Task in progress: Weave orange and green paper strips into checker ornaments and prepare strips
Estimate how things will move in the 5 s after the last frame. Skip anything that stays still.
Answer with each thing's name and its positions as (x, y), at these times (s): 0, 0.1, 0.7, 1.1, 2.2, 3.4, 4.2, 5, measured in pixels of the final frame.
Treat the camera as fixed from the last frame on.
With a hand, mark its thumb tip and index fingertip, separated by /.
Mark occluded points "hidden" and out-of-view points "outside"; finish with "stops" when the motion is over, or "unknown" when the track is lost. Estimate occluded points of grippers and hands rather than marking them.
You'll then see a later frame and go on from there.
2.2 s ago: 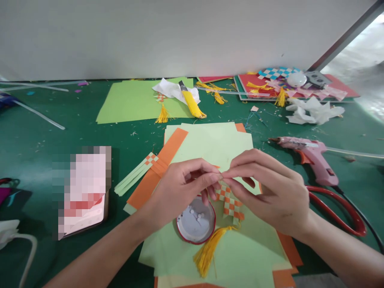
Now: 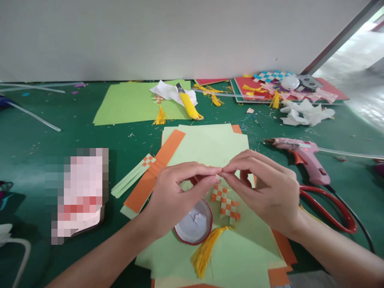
left hand: (219, 179)/(223, 175) (219, 180)/(225, 172) (216, 175)/(219, 176) (214, 175)/(217, 178) (211, 170)/(214, 172) (214, 173)/(218, 176) (215, 180)/(218, 184) (216, 181)/(226, 187)
right hand: (228, 171)/(225, 176) (227, 169)/(224, 172) (228, 173)/(221, 180) (225, 173)/(218, 178) (220, 167)/(218, 171) (223, 173)/(218, 174) (226, 175)/(221, 178) (226, 179)/(223, 181)

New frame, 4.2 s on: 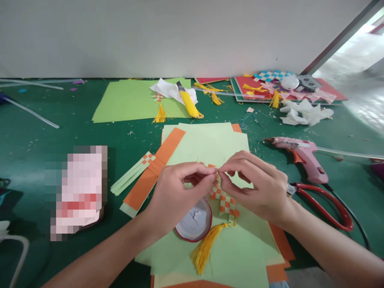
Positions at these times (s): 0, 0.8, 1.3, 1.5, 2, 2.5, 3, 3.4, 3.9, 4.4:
left hand: (215, 178)/(218, 182) (216, 178)/(226, 184) (216, 179)/(222, 186) (215, 179)/(221, 187) (216, 179)/(223, 187) (218, 181)/(222, 188) (217, 181)/(223, 188) (215, 181)/(222, 191) (213, 181)/(218, 188) (213, 180)/(216, 186)

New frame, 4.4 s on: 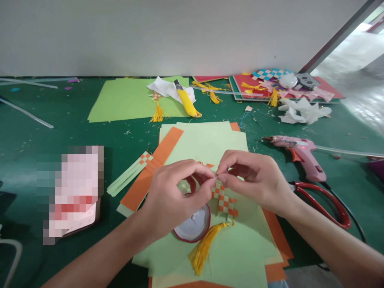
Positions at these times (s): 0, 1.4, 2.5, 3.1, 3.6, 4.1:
left hand: (211, 180)/(214, 186) (203, 175)/(206, 178) stops
right hand: (220, 178)/(219, 181) (228, 179)/(226, 182) (228, 197)/(231, 206) (238, 206)/(229, 210) (237, 206)/(227, 207) (238, 206)/(225, 204)

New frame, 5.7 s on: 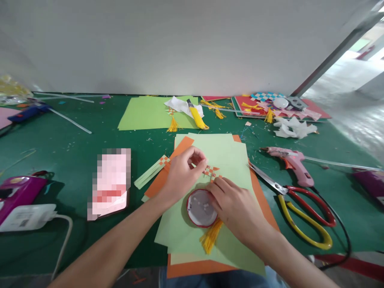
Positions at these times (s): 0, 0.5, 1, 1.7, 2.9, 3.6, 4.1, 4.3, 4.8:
red-rimmed white jar lid: (202, 208) (216, 202) (220, 192) (207, 166) (213, 175) (214, 178) (215, 190) (214, 193) (217, 191)
left hand: (207, 161)/(204, 163) (218, 177)/(216, 185) (216, 174)/(218, 183) (201, 154)/(202, 157) (208, 159)/(210, 162) (211, 162)/(212, 166) (214, 167)/(215, 174) stops
right hand: (213, 195)/(210, 198) (224, 183)/(226, 191) (232, 174)/(229, 178) (234, 194)/(234, 198) (227, 174)/(219, 172) (235, 177)/(236, 180) (217, 179)/(217, 184) (215, 182)/(217, 187) (224, 181)/(221, 181)

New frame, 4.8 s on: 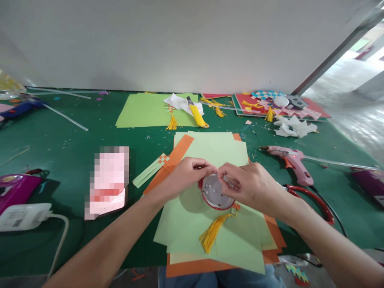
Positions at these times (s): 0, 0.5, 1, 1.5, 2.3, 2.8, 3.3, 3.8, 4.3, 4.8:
red-rimmed white jar lid: (217, 190) (218, 188) (219, 186) (223, 136) (220, 124) stops
orange-green checker ornament with yellow tassel: (235, 208) (235, 208) (235, 208) (235, 208) (224, 184) (225, 192) (227, 192) (228, 187) (228, 187) (221, 184)
left hand: (216, 168)/(217, 174) (217, 166)/(217, 171) (217, 165)/(217, 169) (198, 144)/(200, 150) (199, 161)/(208, 162) (199, 162)/(200, 164) (199, 161)/(195, 165) (211, 163)/(210, 163) (210, 163)/(209, 167) (202, 153)/(204, 158)
right hand: (224, 180)/(221, 180) (286, 207)/(294, 216) (225, 175)/(230, 189) (225, 128)/(225, 137) (212, 180)/(213, 169) (214, 179)/(211, 169) (216, 170)/(213, 164) (218, 165)/(219, 171) (218, 163)/(213, 158) (216, 167)/(211, 158)

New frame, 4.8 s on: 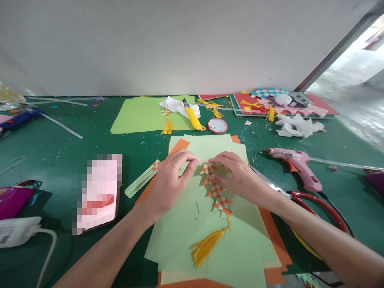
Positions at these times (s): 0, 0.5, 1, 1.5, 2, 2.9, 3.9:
orange-green checker ornament with yellow tassel: (217, 193) (220, 198) (221, 198) (221, 198) (263, 141) (160, 109) (160, 109)
stack of pale green and orange paper sheets: (207, 210) (207, 210) (207, 210) (207, 210) (207, 210) (207, 210) (217, 225)
left hand: (195, 160)/(198, 166) (199, 158)/(199, 171) (207, 170)/(204, 174) (194, 157)/(191, 168) (194, 160)/(192, 178) (218, 197)/(223, 211) (195, 157)/(197, 163)
right hand: (212, 175)/(207, 164) (213, 177)/(212, 177) (211, 175)/(210, 175) (211, 176)/(211, 176) (267, 109)/(271, 108) (184, 85)/(182, 83) (257, 201)/(238, 184)

